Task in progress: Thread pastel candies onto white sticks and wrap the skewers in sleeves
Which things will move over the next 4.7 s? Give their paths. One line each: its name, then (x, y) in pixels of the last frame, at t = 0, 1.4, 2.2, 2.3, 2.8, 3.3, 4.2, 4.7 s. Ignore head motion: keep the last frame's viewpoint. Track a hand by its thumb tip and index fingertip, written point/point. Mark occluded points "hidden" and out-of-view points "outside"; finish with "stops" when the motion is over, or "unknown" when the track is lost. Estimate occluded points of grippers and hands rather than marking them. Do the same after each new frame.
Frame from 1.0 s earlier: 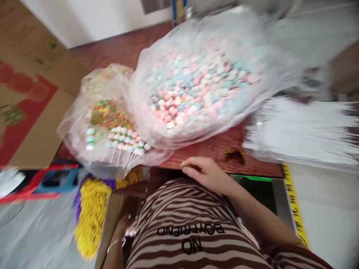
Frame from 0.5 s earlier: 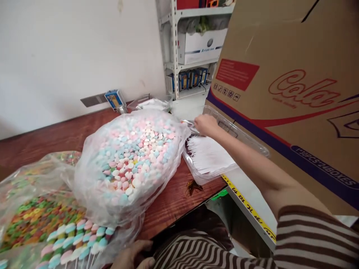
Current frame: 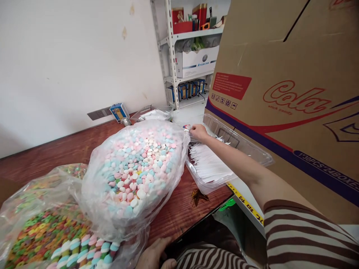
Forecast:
clear printed candy sleeve: (187, 129) (140, 225) (139, 222) (139, 224) (137, 223) (141, 225) stops
left hand: (173, 264)/(175, 240) (144, 221)/(144, 230) (138, 216)/(142, 216) (143, 216)/(144, 215) (132, 220)/(136, 225) (143, 219)/(139, 223) (141, 223)/(142, 229) (138, 222)/(143, 227)
right hand: (186, 128)/(188, 126) (149, 219)/(158, 222) (149, 212)/(161, 218) (148, 214)/(160, 219) (153, 208)/(154, 218) (157, 217)/(150, 220) (152, 219)/(151, 218) (150, 223)/(156, 225)

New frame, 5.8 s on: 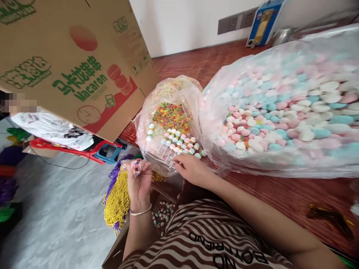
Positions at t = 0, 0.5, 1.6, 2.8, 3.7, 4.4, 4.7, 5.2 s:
clear printed candy sleeve: (132, 167) (127, 167) (207, 152) (217, 159) (222, 163) (229, 155) (233, 156) (234, 150)
pastel candy skewer: (150, 133) (148, 132) (253, 179) (257, 188) (256, 187) (254, 180) (257, 181) (254, 180)
left hand: (127, 157)/(134, 170) (125, 159)/(130, 169) (205, 143)/(202, 147) (224, 152)/(213, 153) (231, 155)/(221, 158) (244, 158)/(238, 156) (249, 161)/(243, 153) (249, 159)/(245, 158)
right hand: (176, 165)/(173, 168) (138, 132)/(141, 129) (302, 213)/(283, 197) (308, 225)/(294, 213) (292, 212)/(283, 225) (281, 204)/(271, 205) (279, 208)/(268, 208) (273, 206)/(264, 202)

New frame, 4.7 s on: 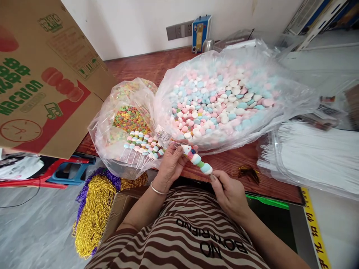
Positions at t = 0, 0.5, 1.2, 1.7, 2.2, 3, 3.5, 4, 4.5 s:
clear printed candy sleeve: (176, 145) (177, 140) (180, 139) (180, 140) (184, 141) (191, 134) (185, 141) (187, 142) (195, 133)
pastel candy skewer: (197, 161) (196, 161) (196, 161) (199, 160) (196, 159) (203, 150) (196, 155) (191, 148) (201, 141)
left hand: (184, 146)/(185, 141) (185, 145)/(188, 145) (186, 144)/(187, 144) (191, 144)/(191, 145) (189, 146)/(194, 143) (191, 143)/(195, 129) (186, 122)/(189, 127) (194, 126)/(195, 129) (201, 139)/(207, 138)
right hand: (212, 177)/(208, 179) (209, 177)/(205, 176) (210, 174)/(209, 180) (211, 175)/(208, 175) (207, 170)/(203, 181) (215, 163)/(211, 169) (207, 173)/(202, 172) (204, 168)/(201, 172) (215, 162)/(210, 170)

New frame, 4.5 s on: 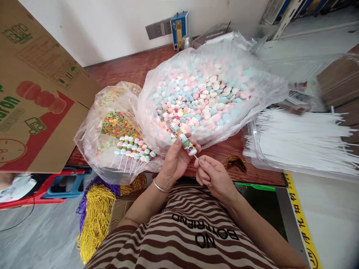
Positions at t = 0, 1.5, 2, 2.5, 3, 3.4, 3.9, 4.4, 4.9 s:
clear printed candy sleeve: (177, 133) (190, 132) (187, 134) (177, 145) (180, 137) (185, 139) (194, 135) (191, 135) (189, 137)
pastel candy skewer: (184, 140) (192, 135) (189, 137) (180, 147) (181, 139) (187, 140) (195, 137) (192, 137) (190, 138)
left hand: (182, 139)/(190, 136) (193, 148)/(194, 147) (198, 153)/(198, 156) (176, 123)/(178, 122) (191, 140)/(194, 136) (203, 153)/(212, 153) (200, 153)/(204, 150) (202, 156)/(209, 152) (203, 153)/(205, 149)
right hand: (198, 159)/(196, 166) (199, 159)/(198, 160) (200, 158)/(197, 162) (196, 165)/(192, 167) (198, 161)/(195, 165) (203, 160)/(200, 161) (206, 162)/(211, 146) (201, 161)/(196, 163) (202, 160)/(199, 158)

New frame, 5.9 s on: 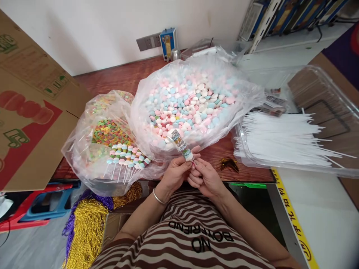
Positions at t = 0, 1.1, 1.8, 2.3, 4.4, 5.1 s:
clear printed candy sleeve: (181, 144) (170, 151) (206, 161) (206, 149) (184, 163) hidden
pastel candy skewer: (182, 146) (171, 153) (205, 161) (206, 150) (185, 164) hidden
gold twist tie: hidden (218, 165) (195, 165) (193, 161) (194, 172) hidden
left hand: (193, 162)/(198, 157) (178, 163)/(176, 163) (190, 167)/(194, 167) (196, 161)/(194, 162) unknown
right hand: (195, 160)/(195, 168) (219, 155)/(219, 159) (198, 174)/(191, 175) (201, 165)/(200, 167) (194, 176)/(196, 181) (162, 201)/(157, 199)

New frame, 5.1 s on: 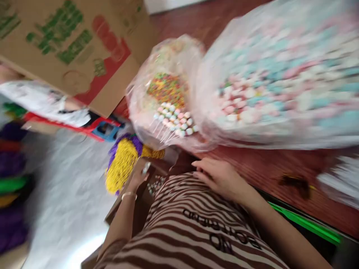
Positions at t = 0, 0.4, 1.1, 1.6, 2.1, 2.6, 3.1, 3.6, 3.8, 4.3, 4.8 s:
clear printed candy sleeve: hidden hidden outside outside (239, 146) (238, 149) (236, 146) (238, 147) (237, 144) (235, 142) (234, 147)
right hand: (195, 173)/(190, 169) outside outside outside/(351, 151) (255, 161)/(255, 165) (252, 155)/(252, 169) (261, 152)/(258, 165) (264, 149)/(259, 167) (273, 151)/(261, 161) (268, 149)/(254, 157) (252, 157)/(251, 150)

